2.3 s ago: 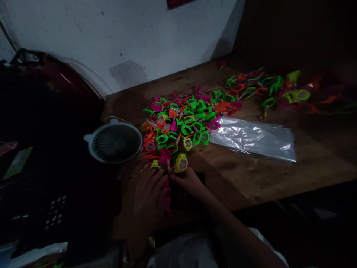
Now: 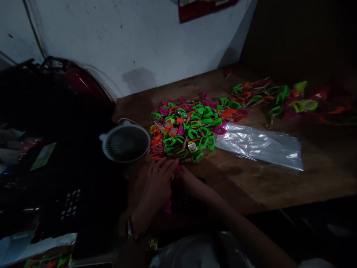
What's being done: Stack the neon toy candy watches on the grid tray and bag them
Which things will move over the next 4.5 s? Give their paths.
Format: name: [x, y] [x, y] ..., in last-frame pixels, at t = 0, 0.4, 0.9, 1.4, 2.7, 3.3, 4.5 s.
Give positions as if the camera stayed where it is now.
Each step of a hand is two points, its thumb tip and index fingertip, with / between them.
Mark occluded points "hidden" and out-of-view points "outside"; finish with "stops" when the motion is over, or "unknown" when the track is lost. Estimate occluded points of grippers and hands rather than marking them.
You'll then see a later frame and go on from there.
pink toy candy watch: [177, 172] [170, 161] stops
green toy candy watch: [197, 156] [207, 154] [190, 167] [174, 174] [168, 175] stops
green toy candy watch: hidden hidden hidden [180, 151] [177, 190] hidden [167, 188]
yellow toy candy watch: [192, 147] [192, 147] [192, 147] [192, 147] [192, 147] [192, 147] [188, 175]
left hand: [166, 178]/[179, 163] [164, 172]/[173, 159] [162, 178]/[168, 166] [169, 181]/[168, 167] [160, 189]/[163, 176] [169, 191]/[173, 178] [163, 189]/[167, 178]
right hand: [176, 176]/[168, 172] [207, 164]/[204, 164] [180, 180]/[178, 175] [173, 183]/[169, 183] [171, 196]/[167, 190] [172, 196]/[165, 195] [179, 190]/[179, 186]

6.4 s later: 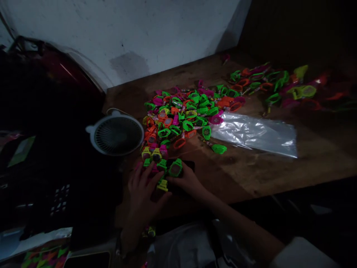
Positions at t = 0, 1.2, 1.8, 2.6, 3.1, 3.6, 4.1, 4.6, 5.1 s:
green toy candy watch: [176, 168] [172, 177] [173, 175] [168, 172] [164, 170] stops
orange toy candy watch: [178, 144] [178, 144] [178, 144] [179, 141] [181, 145] [175, 157] [174, 158] [169, 154] [169, 154]
green toy candy watch: [219, 149] [219, 149] [219, 149] [219, 149] [219, 149] [219, 149] [219, 149] [214, 159] [210, 156]
left hand: [166, 188]/[162, 173] [165, 190]/[161, 179] [165, 192]/[162, 181] [171, 175]/[173, 164] [162, 173]/[166, 161] [156, 163]/[158, 152] [165, 164]/[173, 152] [175, 156]/[171, 139] [173, 153]/[173, 137]
right hand: [167, 178]/[169, 165] [169, 184]/[166, 181] [168, 183]/[165, 180] [184, 143]/[178, 137] [177, 154]/[175, 150] [173, 165]/[169, 162] [172, 164]/[166, 159] [210, 155]/[203, 149] [214, 153]/[203, 150]

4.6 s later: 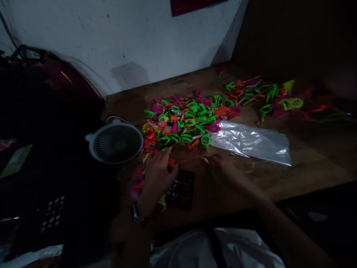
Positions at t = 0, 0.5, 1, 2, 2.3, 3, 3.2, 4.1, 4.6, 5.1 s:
green toy candy watch: [215, 167] [210, 165] [206, 162] [180, 162] [178, 161] [174, 158] stops
green toy candy watch: [205, 141] [205, 141] [205, 141] [205, 141] [205, 141] hidden hidden [176, 177] [173, 170] [173, 170]
orange toy candy watch: [193, 144] [193, 144] [193, 144] [193, 144] [193, 144] [193, 144] [193, 144] [193, 144] [193, 144] [195, 162]
left hand: [176, 164]/[172, 148] [174, 162]/[174, 146] [176, 170]/[173, 157] [179, 171]/[180, 150] [177, 169]/[183, 155] [160, 153]/[166, 147] [157, 163]/[162, 156] [171, 184]/[168, 169] [175, 177]/[176, 166] [157, 185]/[158, 175]
right hand: [210, 163]/[203, 157] [214, 161]/[204, 158] [207, 156]/[197, 154] [176, 170]/[174, 168] unknown

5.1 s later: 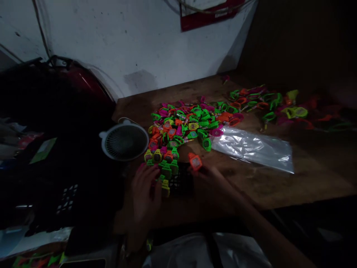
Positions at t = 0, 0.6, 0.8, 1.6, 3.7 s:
orange toy candy watch: [195, 162] [173, 178] [174, 177] [173, 181] [173, 181]
green toy candy watch: hidden hidden hidden [192, 134] [176, 193]
left hand: [159, 181]/[161, 171] [172, 183]/[169, 169] [175, 180]/[171, 167] [175, 176]/[171, 167] unknown
right hand: [188, 177]/[185, 174] [173, 186]/[168, 183] [174, 187]/[169, 182] [189, 144]/[185, 142] [211, 172]/[204, 164]

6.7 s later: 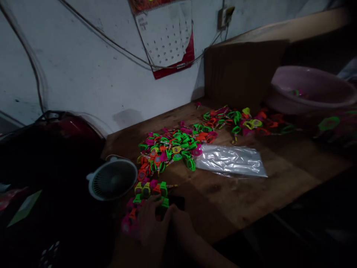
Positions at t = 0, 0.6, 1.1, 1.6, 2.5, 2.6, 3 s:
green toy candy watch: hidden [169, 208] [171, 209] [168, 206] [170, 191] [169, 194] [165, 195]
left hand: [170, 206]/[161, 202] [145, 213]/[140, 204] [169, 213]/[167, 203] [166, 211]/[164, 202] [168, 210]/[165, 203] [168, 211]/[166, 204] [167, 210]/[163, 201]
right hand: [168, 218]/[165, 216] [167, 220]/[163, 216] [169, 220]/[165, 217] [166, 203]/[163, 202] stops

